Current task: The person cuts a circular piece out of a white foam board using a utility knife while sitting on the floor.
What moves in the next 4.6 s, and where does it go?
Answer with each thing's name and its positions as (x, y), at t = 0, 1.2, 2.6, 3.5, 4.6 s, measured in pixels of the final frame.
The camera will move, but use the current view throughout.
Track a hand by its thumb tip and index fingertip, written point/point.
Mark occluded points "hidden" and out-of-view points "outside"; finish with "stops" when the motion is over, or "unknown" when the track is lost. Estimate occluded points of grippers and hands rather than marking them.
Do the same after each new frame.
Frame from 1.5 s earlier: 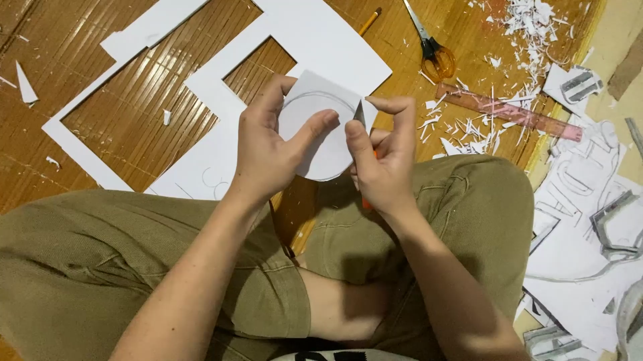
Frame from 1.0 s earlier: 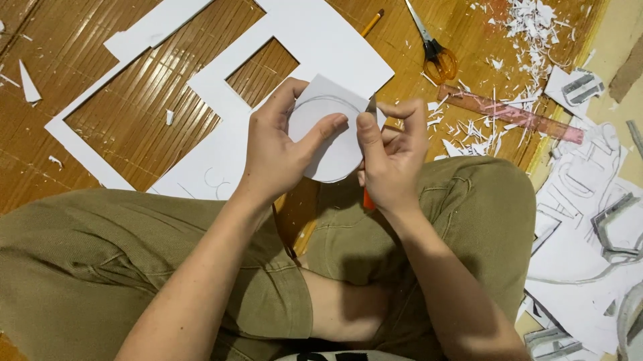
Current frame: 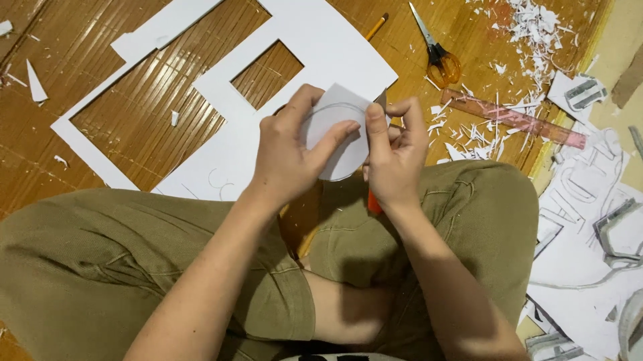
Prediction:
round white foam board piece: (339, 133) (305, 96) (309, 95) (314, 105) (312, 111)
orange and black utility knife: (374, 180) (414, 159) (366, 137) (370, 136) (370, 128)
left hand: (356, 122)/(335, 109) (319, 77)/(301, 65) (318, 67)/(307, 68) (324, 80)/(313, 74) (329, 97)/(316, 74)
right hand: (377, 109)/(380, 116) (447, 72)/(399, 62) (349, 130)/(380, 54) (353, 128)/(366, 68) (351, 122)/(363, 86)

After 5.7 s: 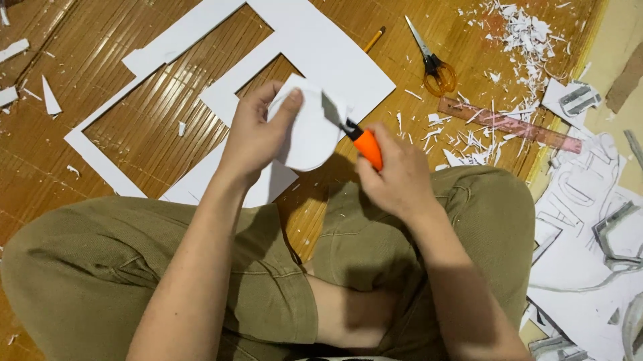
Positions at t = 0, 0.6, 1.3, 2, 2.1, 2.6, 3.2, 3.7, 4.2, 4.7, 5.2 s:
round white foam board piece: (307, 124) (307, 138) (341, 173) (268, 89) (246, 82) (240, 90) (252, 93) (288, 102) (298, 106) (306, 115) (320, 131)
orange and black utility knife: (360, 138) (349, 145) (376, 125) (415, 107) (418, 108) (422, 112) (407, 113) (345, 148) (347, 138) (349, 140) (358, 140)
left hand: (300, 94)/(306, 102) (284, 93)/(294, 135) (331, 127)/(327, 167) (221, 41)/(252, 65) (196, 44)/(236, 66) (184, 52)/(223, 71) (203, 52)/(238, 72) (248, 57)/(262, 87) (257, 63)/(274, 90) (269, 67)/(282, 94) (302, 82)/(309, 110)
right hand: (360, 159)/(361, 138) (352, 157)/(353, 158) (368, 127)/(374, 150) (398, 92)/(386, 110) (406, 91)/(390, 100) (392, 110)/(379, 101) (371, 119)/(364, 111) (323, 146)/(342, 172) (331, 142)/(339, 164) (340, 141)/(344, 163) (339, 135)/(352, 162)

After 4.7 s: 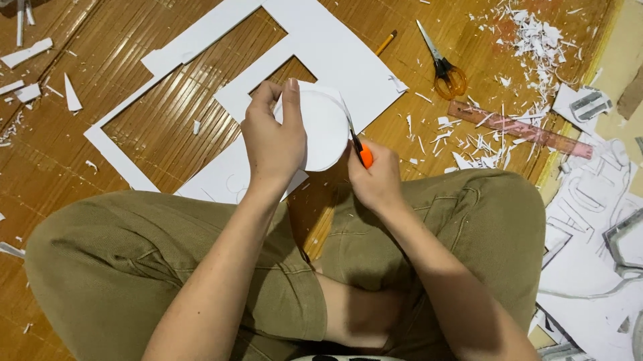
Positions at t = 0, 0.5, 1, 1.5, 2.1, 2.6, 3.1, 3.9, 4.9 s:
round white foam board piece: (320, 125) (333, 141) (330, 141) (316, 105) (322, 119) (322, 123) (321, 125) (318, 126) (322, 130)
orange and black utility knife: (361, 148) (369, 149) (388, 132) (377, 144) (367, 143) (368, 147) (366, 152) (359, 153) (370, 172)
left hand: (287, 80)/(298, 105) (317, 94)/(323, 121) (324, 96)/(326, 92) (302, 82)/(299, 85) (303, 93)/(299, 97) (301, 96)/(297, 101) (302, 96)/(298, 102) (303, 97)/(295, 101) (311, 91)/(307, 105)
right hand: (351, 150)/(355, 171) (351, 143)/(363, 170) (358, 132)/(360, 138) (357, 137)/(351, 119) (353, 140)/(370, 82) (350, 142)/(360, 89) (349, 151)/(359, 94) (352, 151)/(359, 94) (370, 138)/(358, 92)

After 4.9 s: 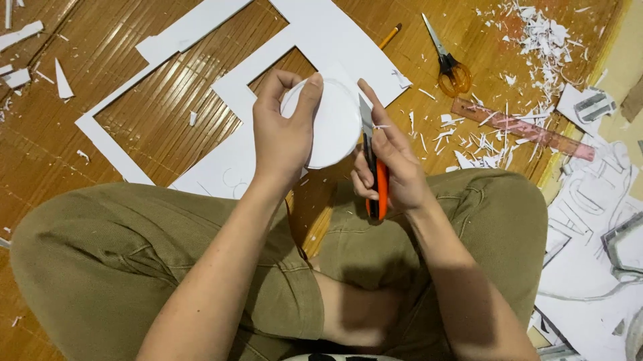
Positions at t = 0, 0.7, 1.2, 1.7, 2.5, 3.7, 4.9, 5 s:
round white foam board piece: (325, 120) (325, 125) (327, 127) (331, 123) (334, 130) (336, 152) (325, 117) (325, 113)
orange and black utility knife: (374, 165) (366, 149) (371, 164) (373, 162) (378, 162) (375, 168) (423, 138) (392, 151)
left hand: (315, 79)/(310, 94) (314, 80)/(310, 97) (321, 86)/(311, 95) (325, 82)/(316, 96) (333, 90)/(321, 98) (349, 113)/(340, 114) (339, 99)/(327, 69) (331, 89)/(324, 64)
right hand: (376, 130)/(363, 82) (362, 146)/(366, 92) (363, 143)/(366, 106) (375, 135)/(371, 83) (376, 139)/(370, 95) (372, 182)/(362, 114) (493, 98)/(422, 76) (433, 103)/(386, 74)

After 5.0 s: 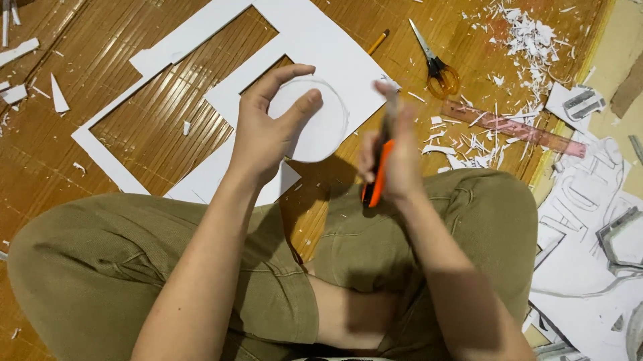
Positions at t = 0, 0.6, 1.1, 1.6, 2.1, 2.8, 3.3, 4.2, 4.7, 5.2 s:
round white foam board piece: (313, 120) (318, 133) (315, 139) (316, 141) (323, 138) (321, 148) (322, 149) (316, 159) (312, 142) (311, 148)
orange and black utility knife: (381, 155) (355, 146) (354, 150) (353, 151) (361, 151) (357, 159) (359, 159) (353, 163) (351, 160) (344, 169)
left hand: (318, 97)/(311, 72) (323, 102)/(318, 86) (327, 110)/(325, 93) (330, 114)/(328, 96) (313, 96)/(325, 98) (316, 106)/(325, 125) (316, 112)/(326, 131) (308, 106)/(310, 148) (266, 89)/(287, 136) (265, 99)/(292, 140)
right hand: (417, 108)/(373, 81) (352, 149)/(352, 88) (354, 157)/(343, 102) (355, 151)/(343, 105) (394, 131)/(346, 111) (368, 122)/(345, 177) (367, 125)/(349, 175) (356, 129)/(352, 182) (368, 132)/(351, 174) (359, 143)/(348, 180)

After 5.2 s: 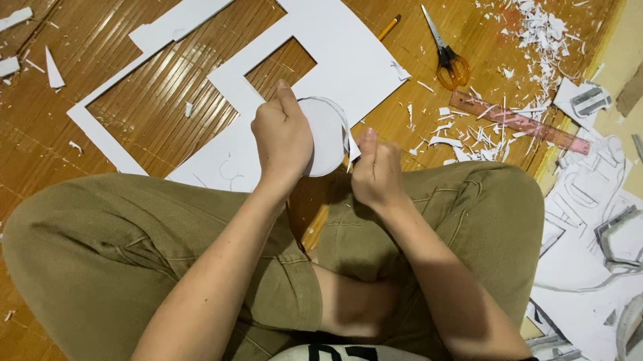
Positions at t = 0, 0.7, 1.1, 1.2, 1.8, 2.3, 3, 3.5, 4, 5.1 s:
round white foam board piece: (323, 136) (332, 147) (324, 138) (323, 136) (317, 126) (318, 134) (319, 132) (319, 133) (317, 132) (320, 141)
orange and black utility knife: (353, 160) (359, 148) (396, 157) (409, 147) (349, 144) (347, 146) (359, 143) (347, 148) stops
left hand: (276, 84)/(303, 128) (305, 98)/(322, 130) (280, 76)/(301, 132) (282, 73)/(299, 130) (274, 64)/(292, 119) (278, 81)/(303, 121) (282, 73)/(300, 121) (278, 76)/(304, 117) (278, 78)/(301, 118) (290, 89)/(309, 130)
right hand: (369, 134)/(355, 172) (371, 121)/(356, 163) (441, 120)/(404, 133) (468, 106)/(418, 112) (369, 121)/(353, 170) (367, 123)/(353, 167) (376, 114)/(356, 165) (363, 124)/(352, 172) (361, 126)/(354, 178) (362, 126)/(352, 170)

